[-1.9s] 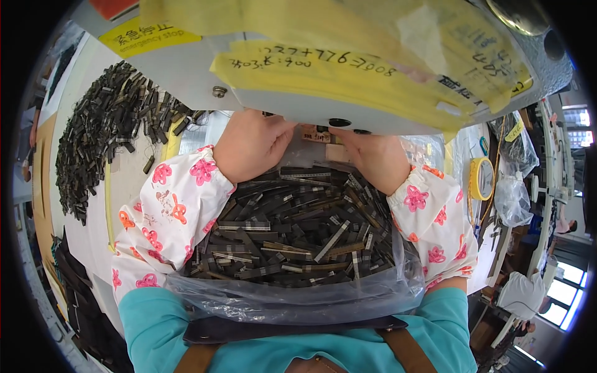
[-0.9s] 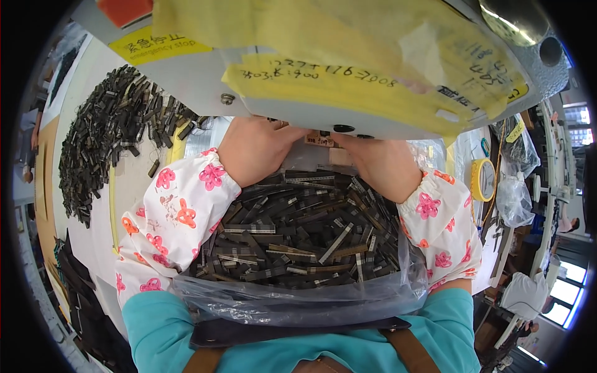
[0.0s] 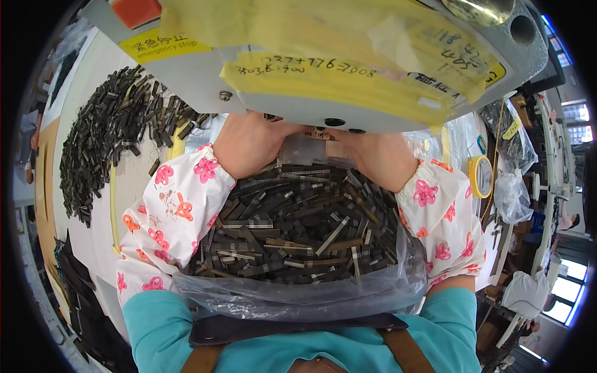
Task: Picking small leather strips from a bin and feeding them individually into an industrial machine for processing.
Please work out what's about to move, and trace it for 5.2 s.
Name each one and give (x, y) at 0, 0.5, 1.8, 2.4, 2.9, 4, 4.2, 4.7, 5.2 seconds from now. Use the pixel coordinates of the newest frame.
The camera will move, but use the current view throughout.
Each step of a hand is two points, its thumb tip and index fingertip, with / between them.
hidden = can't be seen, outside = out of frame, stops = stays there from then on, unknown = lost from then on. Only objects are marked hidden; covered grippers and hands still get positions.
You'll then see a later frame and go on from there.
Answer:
small dark leather strip: hidden hidden (329, 151) (333, 136) (330, 135) (321, 134) (321, 133) (323, 136) hidden
left hand: (281, 130)/(301, 124) (278, 130)/(298, 121) (296, 127)/(294, 114) (287, 131)/(299, 119) (291, 140)/(312, 129) (292, 137)/(313, 126) (283, 143)/(305, 131) (293, 139)/(314, 132) (279, 133)/(301, 122)
right hand: (346, 136)/(327, 119) (347, 131)/(329, 118) (342, 165)/(344, 153) (354, 143)/(355, 132) (354, 139)/(352, 133) (343, 140)/(331, 128) (341, 137)/(327, 125) (340, 139)/(331, 128) (348, 142)/(330, 123)

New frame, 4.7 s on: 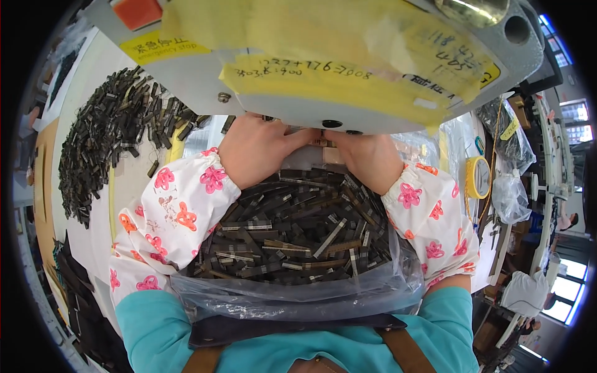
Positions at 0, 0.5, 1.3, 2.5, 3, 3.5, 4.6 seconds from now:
small dark leather strip: hidden hidden hidden hidden (348, 149) (338, 132) (332, 136)
pile of dark leather loops: (109, 124) (109, 124) (109, 124) (90, 136) (97, 132) stops
left hand: (291, 140)/(312, 132) (277, 134)/(299, 123) (279, 126)/(300, 120) (148, 100)/(145, 83) (251, 131)/(251, 119) (297, 130)/(296, 117) (301, 140)/(318, 134)
right hand: (338, 140)/(329, 129) (346, 143)/(328, 124) (347, 137)/(327, 121) (354, 187)/(347, 178) (371, 136)/(360, 135) (358, 140)/(357, 130) (350, 138)/(347, 129)

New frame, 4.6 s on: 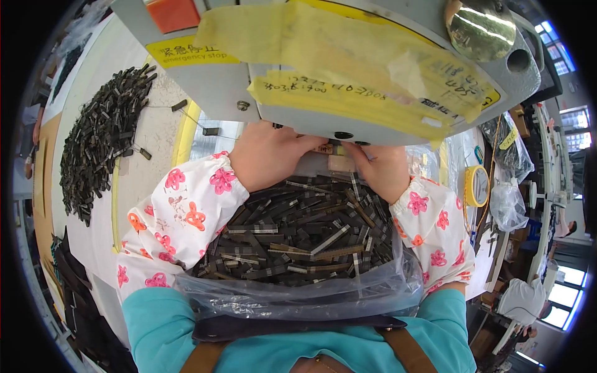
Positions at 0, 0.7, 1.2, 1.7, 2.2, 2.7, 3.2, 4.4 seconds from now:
small dark leather strip: (335, 143) (329, 143) (325, 142) (322, 143) (322, 142) hidden hidden hidden
left hand: (304, 145)/(320, 140) (294, 147)/(317, 139) (290, 147)/(310, 141) (291, 147)/(312, 138) (285, 144)/(308, 133) (282, 140)/(304, 130) (285, 140)/(304, 133) (275, 127)/(279, 112)
right hand: (352, 145)/(349, 136) (343, 142)/(335, 130) (340, 144)/(333, 132) (339, 145)/(330, 135) (340, 144)/(330, 133) (346, 145)/(331, 130) (345, 142)/(331, 127) (367, 153)/(364, 142)

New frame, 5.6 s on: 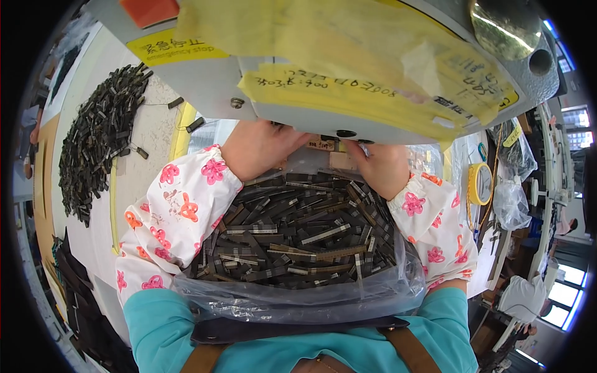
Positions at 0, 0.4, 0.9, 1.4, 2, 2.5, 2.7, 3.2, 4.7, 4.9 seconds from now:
left hand: (307, 132)/(312, 116) (295, 147)/(318, 139) (287, 144)/(309, 136) (297, 144)/(317, 138) (284, 136)/(305, 126) (284, 136)/(304, 126) (284, 138)/(304, 129) (285, 136)/(295, 127) (292, 135)/(292, 125) (281, 139)/(288, 129)
right hand: (347, 140)/(347, 132) (342, 146)/(330, 134) (344, 140)/(333, 128) (345, 140)/(332, 127) (348, 138)/(337, 123) (351, 134)/(338, 116) (351, 139)/(338, 120) (354, 140)/(340, 127) (358, 148)/(361, 136) (358, 149)/(357, 137)

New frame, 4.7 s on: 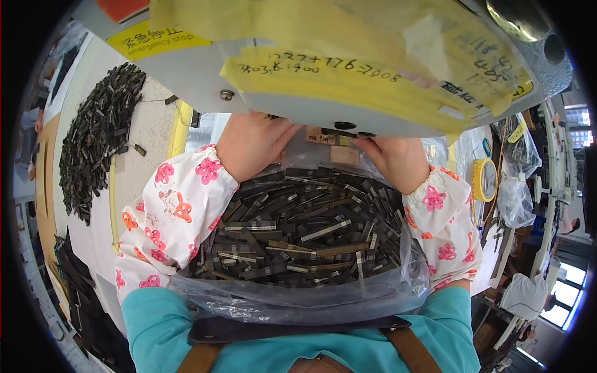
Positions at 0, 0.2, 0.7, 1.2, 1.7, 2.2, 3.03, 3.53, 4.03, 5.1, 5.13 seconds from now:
left hand: (293, 129)/(294, 119) (282, 134)/(289, 123) (305, 139)/(325, 132) (302, 140)/(324, 134) (284, 135)/(298, 128) (299, 139)/(321, 131) (280, 134)/(301, 126) (285, 130)/(306, 116) (279, 131)/(287, 119) (145, 60)/(154, 38) (135, 27)/(150, 5)
right hand: (361, 142)/(364, 130) (362, 143)/(360, 131) (354, 137)/(353, 125) (347, 140)/(336, 129) (344, 135)/(335, 124) (345, 140)/(335, 127) (353, 141)/(336, 124) (343, 143)/(331, 140) (348, 142)/(334, 134) (317, 198)/(319, 191) (316, 196)/(319, 189)

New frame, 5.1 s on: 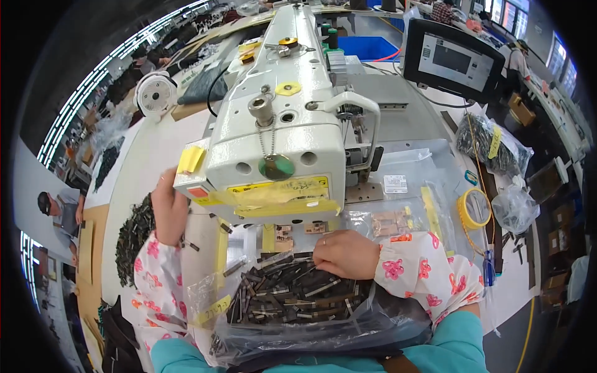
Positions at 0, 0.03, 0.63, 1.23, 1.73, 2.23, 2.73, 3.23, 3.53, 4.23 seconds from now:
small dark leather strip: hidden hidden (298, 255) (324, 221) (331, 220) (332, 220) (326, 222) (326, 223) (323, 223) (321, 224)
left hand: (196, 185)/(199, 171) (187, 164)/(192, 150) (198, 45)/(216, 28) (293, 230)/(292, 216) (299, 220)/(300, 212) (291, 228)/(301, 215) (304, 231)/(317, 222) (302, 230)/(314, 222) (294, 232)/(305, 224) (298, 232)/(308, 224)
right hand: (319, 267)/(321, 262) (319, 266)/(321, 261) (311, 262)/(315, 256) (342, 223)/(339, 216) (348, 219)/(343, 206) (350, 218)/(344, 205) (338, 220)/(333, 213) (338, 221)/(330, 214) stops

